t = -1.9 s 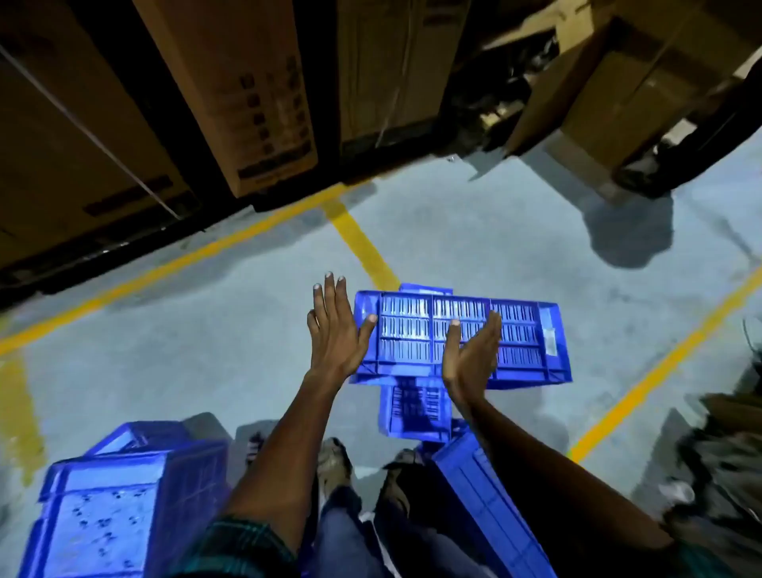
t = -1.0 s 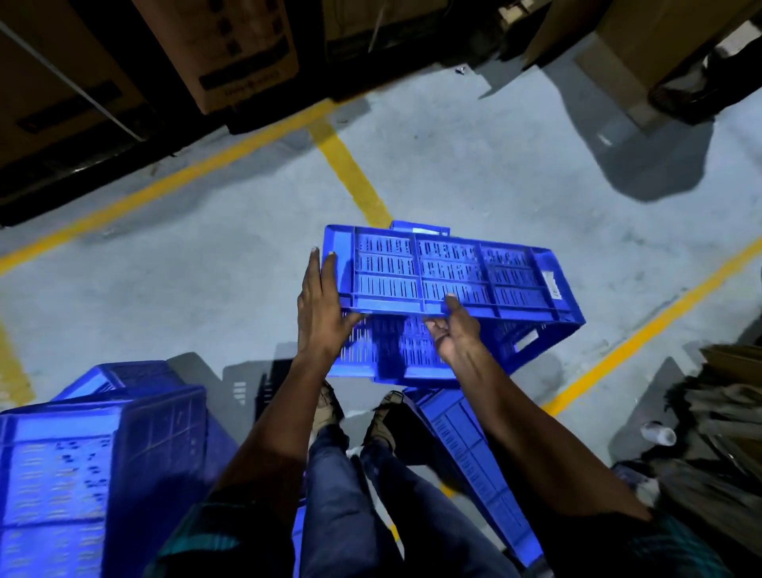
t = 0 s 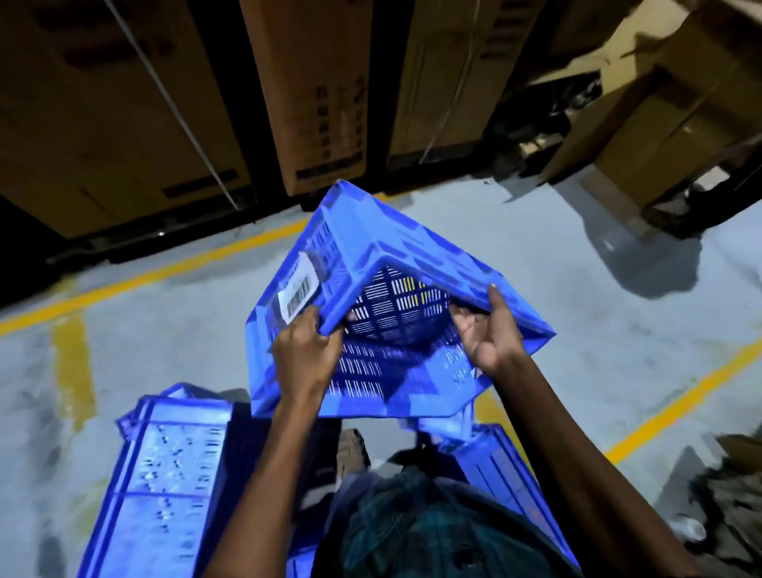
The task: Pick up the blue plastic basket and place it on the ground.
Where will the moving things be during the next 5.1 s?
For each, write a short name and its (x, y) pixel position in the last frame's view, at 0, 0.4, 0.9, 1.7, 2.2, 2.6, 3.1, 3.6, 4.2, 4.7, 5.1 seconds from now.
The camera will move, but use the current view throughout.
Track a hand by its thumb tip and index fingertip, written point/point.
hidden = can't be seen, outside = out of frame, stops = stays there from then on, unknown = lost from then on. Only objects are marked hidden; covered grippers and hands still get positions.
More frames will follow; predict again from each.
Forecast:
blue plastic basket with lattice bottom: (393, 310) (302, 264) (271, 231) (248, 191) (275, 222) (291, 257) (296, 260) (297, 260) stops
left hand: (342, 312)/(323, 326) (275, 251)/(251, 273) (214, 172)/(189, 224) (108, 160)/(118, 196) (186, 215)/(188, 230) (224, 265)/(223, 269) (241, 264)/(236, 268) (245, 269)/(242, 277) (261, 255)/(250, 255) (292, 229)/(288, 227) (345, 257)/(344, 254)
right hand: (487, 283)/(469, 284) (457, 305)/(441, 315) (396, 272)/(397, 279) (349, 174)/(353, 182) (345, 193)/(353, 207) (344, 228)/(348, 236) (344, 236)/(344, 238) (342, 238)/(341, 239) (322, 233)/(330, 231) (349, 243)/(359, 238) (416, 307)/(425, 309)

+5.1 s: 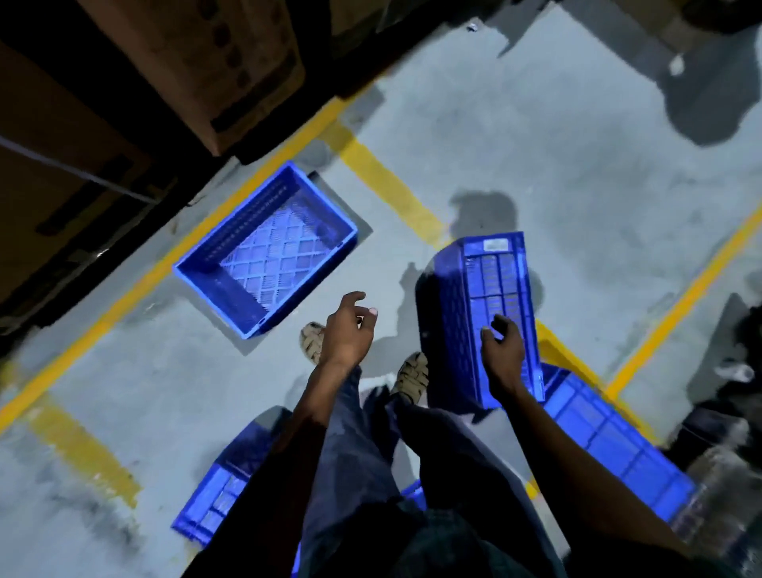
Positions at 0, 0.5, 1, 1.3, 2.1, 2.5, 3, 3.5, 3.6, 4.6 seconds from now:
blue plastic basket with lattice bottom: (486, 319) (486, 319) (471, 302) (460, 313) (414, 322) (402, 330) (400, 329) (398, 333) (399, 338) (386, 299)
left hand: (373, 309)/(365, 295) (504, 312)/(498, 299) (518, 317)/(521, 299) (521, 322)/(531, 302) (416, 340)/(417, 338) (389, 363)/(395, 357) (406, 365)/(397, 343) (404, 298)/(390, 266) (402, 295)/(383, 274) (310, 234)/(266, 246)
right hand: (484, 330)/(493, 321) (539, 347)/(549, 346) (510, 358)/(529, 352) (508, 362)/(524, 351) (423, 390)/(426, 387) (403, 407)/(409, 398) (448, 401)/(456, 404) (448, 398)/(455, 416) (448, 398)/(451, 417) (506, 344)/(510, 354)

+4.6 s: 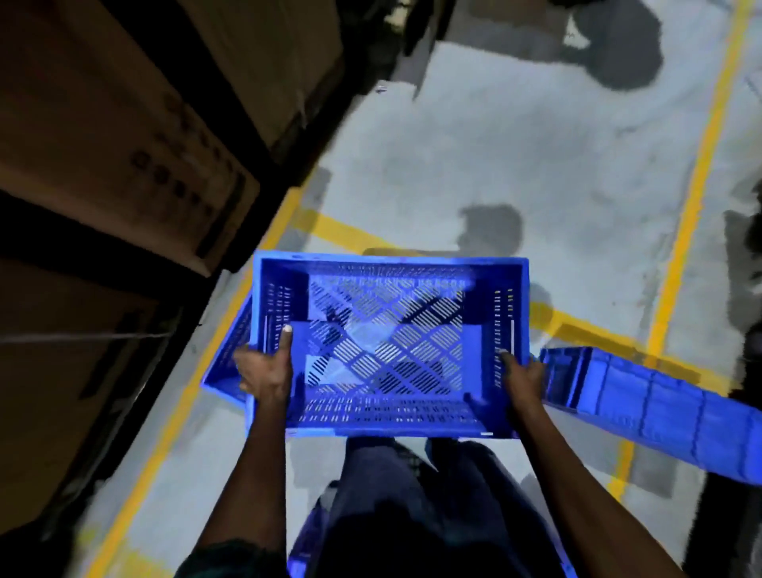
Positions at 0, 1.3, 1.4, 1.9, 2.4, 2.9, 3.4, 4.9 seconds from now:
blue plastic basket with lattice bottom: (388, 346) (270, 351) (273, 345) (280, 332) (280, 332) (279, 332) (272, 335) (266, 329)
left hand: (286, 325)/(256, 348) (135, 458)/(151, 464) (154, 434)/(167, 439) (213, 392)/(220, 402) (231, 402)/(231, 421) (261, 421)/(251, 436) (250, 422)/(251, 425) (266, 411)/(254, 434)
right hand: (497, 349)/(507, 356) (287, 270)/(300, 271) (288, 265)/(303, 265) (287, 271)/(291, 272) (298, 277)/(305, 263) (330, 286)/(330, 273) (327, 288)/(322, 274) (314, 332)/(318, 325)

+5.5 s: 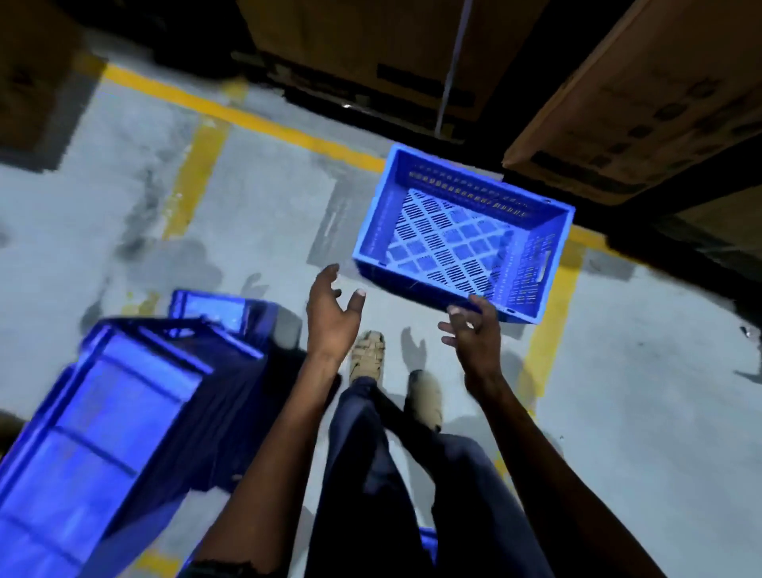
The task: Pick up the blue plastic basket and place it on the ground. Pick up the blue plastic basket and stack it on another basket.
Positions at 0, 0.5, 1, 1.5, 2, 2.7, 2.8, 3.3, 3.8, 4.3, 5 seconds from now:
blue plastic basket with solid bottom: (107, 447) (107, 447) (107, 447) (122, 461) (153, 466) (156, 486) (154, 491) (244, 454) (290, 394) (385, 327) (446, 334)
left hand: (359, 292)/(336, 268) (243, 515)/(225, 495) outside (5, 510)/outside (72, 466)/(31, 456) (125, 568)/outside outside outside outside/(310, 570) (308, 503)/(296, 497) (262, 399)/(210, 384)
right hand: (454, 312)/(468, 301) (376, 425)/(375, 401) (210, 477)/(211, 444) (48, 452)/(58, 414) (108, 408)/(79, 367) (105, 465)/(161, 423) (121, 461)/(191, 409) (396, 447)/(399, 416) (444, 509)/(446, 491) outside/(473, 511) outside

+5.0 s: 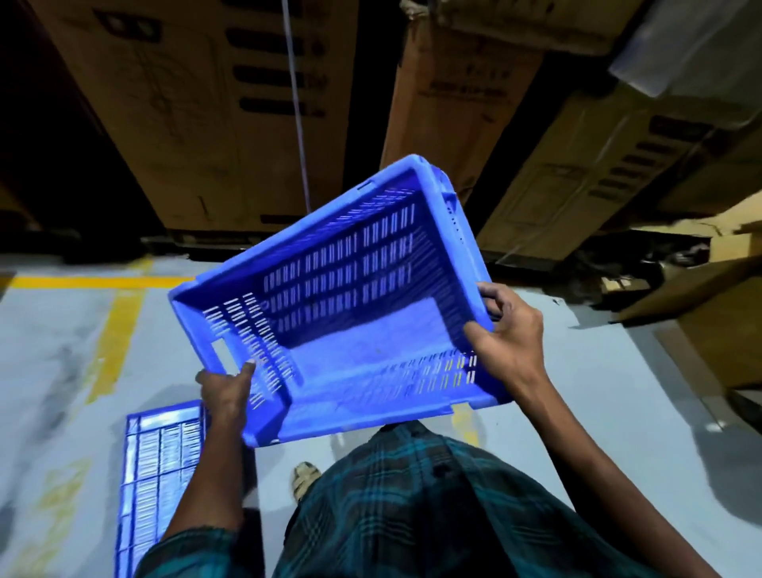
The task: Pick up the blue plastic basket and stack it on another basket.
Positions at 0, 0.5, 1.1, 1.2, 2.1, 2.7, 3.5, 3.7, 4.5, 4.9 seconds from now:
blue plastic basket with solid bottom: (351, 310) (393, 311) (382, 296) (374, 301) (359, 293) (358, 296) (357, 294) (359, 291) (357, 275) (355, 273)
left hand: (255, 365)/(215, 379) (302, 320)/(269, 329) (306, 265)/(283, 270) (300, 269)/(278, 273) (302, 254)/(287, 258) (303, 264)/(289, 262) (303, 297)/(290, 301) (303, 295)/(291, 300) (310, 277)/(309, 282) (306, 279)/(306, 282)
right hand: (472, 324)/(470, 288) (545, 318)/(538, 302) (483, 290)/(482, 293) (470, 293)/(470, 298) (430, 276)/(433, 279) (437, 281)/(436, 277) (432, 302)/(434, 304) (429, 293)/(428, 289) (408, 295)/(404, 292) (402, 297)/(399, 296)

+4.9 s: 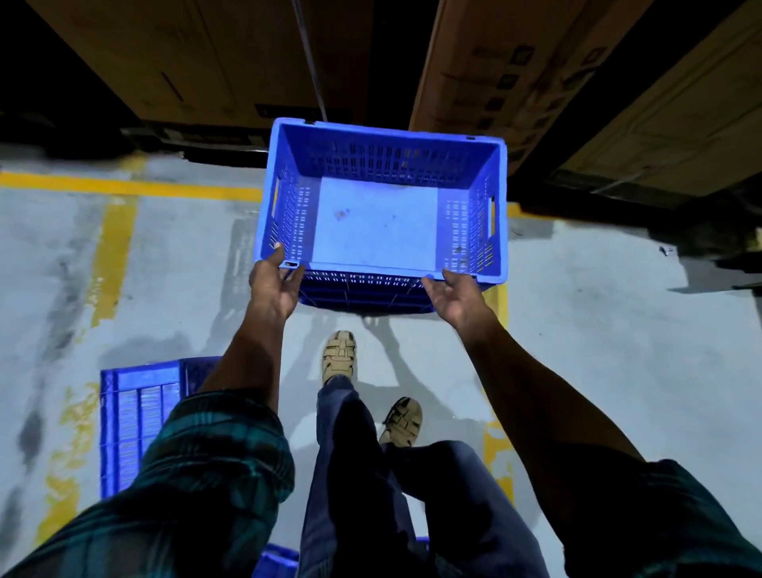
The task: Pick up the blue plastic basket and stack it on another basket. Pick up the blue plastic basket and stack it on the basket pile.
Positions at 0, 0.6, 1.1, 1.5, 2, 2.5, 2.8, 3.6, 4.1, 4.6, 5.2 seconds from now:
blue plastic basket with solid bottom: (383, 205) (381, 199) (384, 203) (384, 189) stops
blue plastic basket with lattice bottom: (143, 411) (143, 411) (143, 411) (143, 411) (143, 411) (143, 411) (143, 411) (143, 411) (205, 433) (211, 432) (182, 511)
left hand: (286, 244)/(288, 246) (282, 237)/(283, 241) (285, 250)/(289, 254) (298, 260)/(299, 264) (250, 410)/(241, 390) outside outside outside (127, 498)/(109, 509) (122, 503)/(119, 512) outside
right hand: (438, 275)/(433, 273) (429, 272)/(431, 269) (420, 284)/(421, 278) (422, 300)/(419, 292) (419, 327)/(408, 318) (233, 549)/(210, 547) outside (92, 506)/(96, 501) (122, 455)/(97, 446) (138, 427)/(137, 418) outside/(70, 561)

